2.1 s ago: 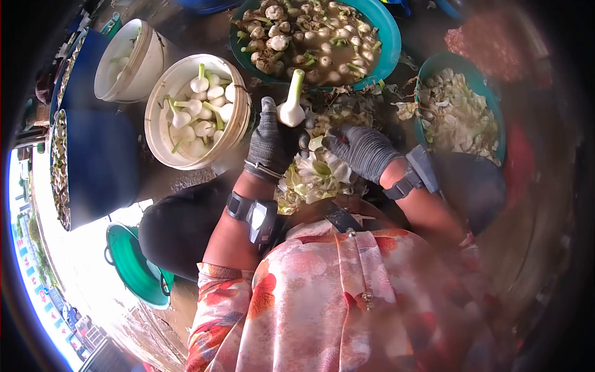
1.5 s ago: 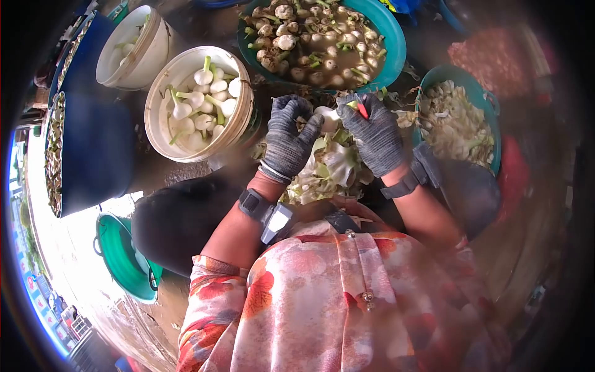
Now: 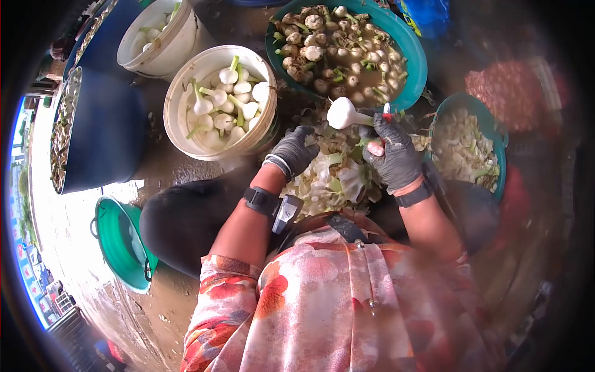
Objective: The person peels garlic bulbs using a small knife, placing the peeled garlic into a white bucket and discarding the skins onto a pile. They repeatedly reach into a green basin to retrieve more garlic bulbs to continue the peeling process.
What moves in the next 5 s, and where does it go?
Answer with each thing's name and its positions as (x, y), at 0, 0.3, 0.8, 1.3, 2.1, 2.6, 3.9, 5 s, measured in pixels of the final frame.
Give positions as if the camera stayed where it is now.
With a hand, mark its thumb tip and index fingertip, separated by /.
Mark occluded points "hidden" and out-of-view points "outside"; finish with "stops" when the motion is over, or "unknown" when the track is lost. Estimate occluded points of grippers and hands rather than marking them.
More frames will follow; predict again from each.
small red-handled knife: (387, 113) (363, 131) (361, 137) (359, 150) (397, 120) (400, 112) (381, 137) (357, 158)
garlic bulb with green stem: (342, 113) (327, 114) (337, 124) hidden hidden hidden hidden hidden
garlic bulb with green stem: hidden hidden hidden hidden (372, 88) (364, 109) (349, 139) (343, 153)
left hand: (317, 138)/(313, 132) (343, 128)/(337, 101) (353, 145)/(347, 118) (253, 64)/(286, 58) (379, 91)/(373, 87) (371, 123)/(366, 97) (354, 152)/(349, 123) (343, 142)/(350, 140)
right hand: (377, 121)/(369, 113) (353, 132)/(347, 124) (341, 141)/(343, 135) (345, 153)/(344, 158) (388, 116)/(386, 122) (391, 107)/(392, 101) (366, 137)/(372, 132) (360, 166)/(359, 161)

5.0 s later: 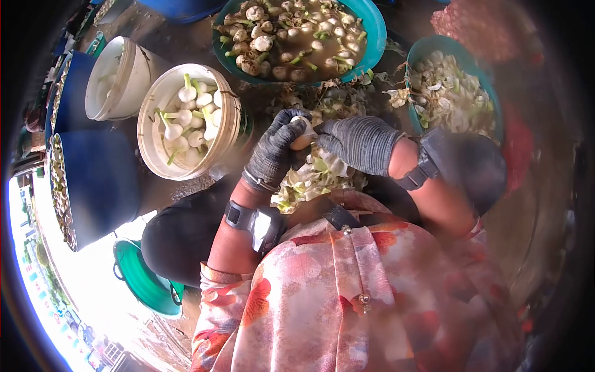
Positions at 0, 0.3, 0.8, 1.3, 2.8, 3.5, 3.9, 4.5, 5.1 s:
small red-handled knife: (321, 133) (320, 127) (338, 112) (331, 119) (338, 126) (339, 123) (341, 123) (336, 126) (334, 129)
garlic bulb with green stem: (301, 133) (300, 136) (311, 137) (276, 112) (307, 111) (297, 109) (297, 115) (291, 113) (283, 115)
left hand: (297, 123)/(306, 118) (291, 123)/(305, 118) (316, 144)/(313, 124) (256, 111)/(274, 100) (308, 126)/(301, 111) (302, 123)/(291, 109) (267, 110)/(258, 105) (284, 115)/(269, 111) (258, 111)/(252, 111)
right hand: (325, 141)/(326, 136) (337, 143)/(319, 132) (324, 121)/(329, 122) (323, 138)/(320, 132) (313, 124)/(323, 110) (314, 121)/(325, 106) (313, 126)/(325, 110) (307, 126)/(321, 109) (310, 127)/(319, 110)

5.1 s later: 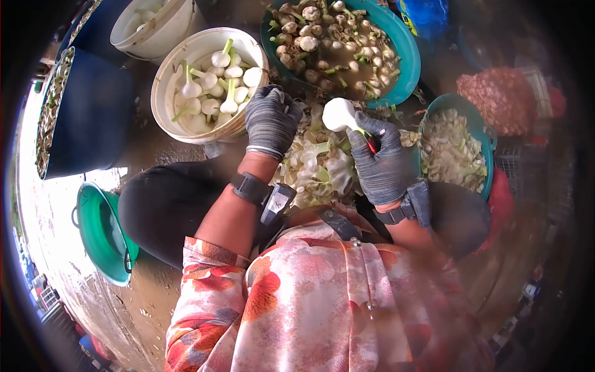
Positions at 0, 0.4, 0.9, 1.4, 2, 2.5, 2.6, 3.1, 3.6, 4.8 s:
small red-handled knife: (370, 145) (373, 136) (377, 125) (411, 112) (363, 136) (328, 155) (334, 150) (364, 124) (393, 100) (388, 121)
garlic bulb with green stem: (338, 114) (333, 118) (339, 130) (315, 108) (253, 45) (229, 78) (225, 84) (210, 110) stops
garlic bulb with green stem: hidden hidden hidden hidden hidden hidden hidden hidden (367, 77) (358, 129)
left hand: (296, 103)/(290, 100) (335, 123)/(338, 106) (354, 143)/(352, 130) (294, 106)/(314, 98) (234, 47)/(255, 39) (263, 73)/(247, 65) (301, 61)/(293, 49) (369, 87)/(369, 87) (371, 88)/(371, 72) (359, 145)/(355, 112)
right hand: (350, 135)/(362, 123) (353, 141)/(355, 132) (368, 123)/(375, 117) (403, 110)/(393, 107) (317, 159)/(326, 153) (324, 159)/(331, 154) (327, 158)/(333, 154) (348, 136)/(348, 137) (386, 92)/(388, 95) (379, 118)/(379, 121)

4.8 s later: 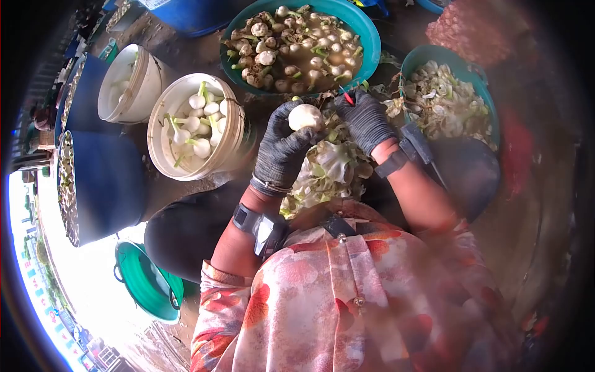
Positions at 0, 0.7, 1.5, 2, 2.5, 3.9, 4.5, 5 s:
small red-handled knife: (348, 98) (372, 77) (324, 123) (330, 122) (324, 129) hidden (357, 79) (328, 105)
garlic bulb with green stem: (305, 118) (294, 108) (305, 131) (308, 138) (303, 130) hidden hidden hidden
garlic bulb with green stem: hidden hidden hidden hidden hidden hidden (322, 70) (310, 109)
left hand: (308, 132)/(300, 104) (290, 120)/(295, 95) (305, 140)/(315, 117) (319, 149)/(318, 117) (309, 141)/(308, 124) (349, 87)/(348, 77) (325, 72)/(323, 63) (317, 118)/(313, 96)
right hand: (336, 98)/(341, 102) (363, 73)/(368, 77) (320, 129)/(326, 119) (318, 131)/(327, 128) (311, 136)/(324, 127) (325, 126)/(332, 130) (346, 74)/(349, 74) (322, 107)/(329, 102)

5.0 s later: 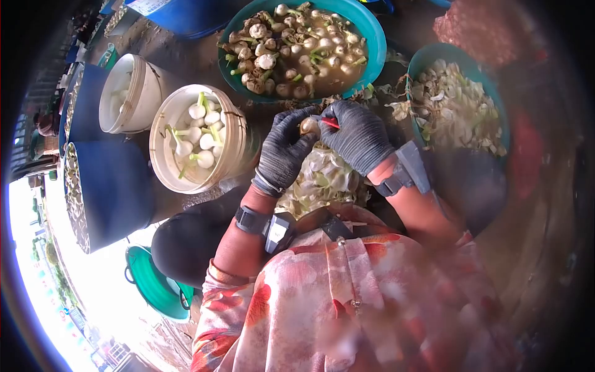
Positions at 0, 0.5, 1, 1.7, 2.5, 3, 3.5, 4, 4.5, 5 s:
small red-handled knife: (328, 122) (367, 100) (322, 135) (315, 131) (318, 129) (320, 128) (348, 91) (342, 100) (330, 138) (324, 137)
garlic bulb with green stem: (310, 127) (293, 141) (301, 142) (292, 142) hidden hidden hidden hidden hidden hidden
garlic bulb with green stem: hidden hidden hidden hidden hidden (338, 79) (318, 96) (295, 127) (302, 141) (305, 144)
left hand: (316, 137)/(312, 113) (280, 144)/(293, 119) (305, 146)/(306, 123) (276, 136)/(290, 125) (343, 58)/(347, 53) (343, 86)/(347, 80) (319, 103)/(314, 88) (286, 137)/(298, 119) (287, 138)/(310, 128) (299, 150)/(315, 126)
right hand: (322, 125)/(329, 118) (357, 101)/(364, 104) (313, 144)/(318, 130) (303, 141)/(307, 142) (318, 150)/(319, 149) (320, 134)/(324, 134) (339, 89)/(343, 85) (327, 108)/(332, 113) (318, 146)/(316, 129) (316, 145)/(321, 130)

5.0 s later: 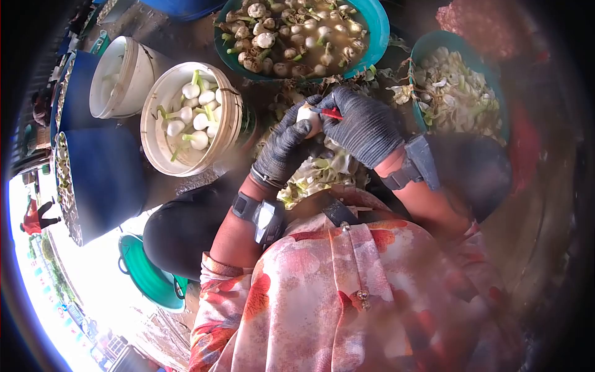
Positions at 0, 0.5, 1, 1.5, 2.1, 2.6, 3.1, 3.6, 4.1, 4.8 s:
small red-handled knife: (329, 113) (336, 115) (318, 115) (297, 109) hidden hidden hidden (353, 65) (341, 92) (375, 76)
garlic bulb with green stem: (309, 120) (307, 127) (288, 120) (268, 117) (181, 100) hidden hidden hidden hidden hidden
garlic bulb with green stem: hidden hidden hidden hidden hidden hidden hidden (323, 62) (303, 97) (299, 120)
left hand: (304, 124)/(320, 102) (308, 135)/(312, 100) (298, 132)/(285, 96) (236, 110)/(266, 98) (166, 109)/(183, 86) (204, 63)/(202, 53) (341, 58)/(334, 56) (317, 43)/(322, 51) (303, 102)/(299, 87) (280, 119)/(302, 96)
right hand: (320, 122)/(326, 106) (320, 128)/(327, 115) (304, 124)/(310, 112) (283, 122)/(276, 116) (303, 170)/(315, 158) (313, 143)/(326, 136) (328, 120)/(332, 113) (340, 70)/(348, 49) (327, 92)/(330, 83) (360, 76)/(367, 78)

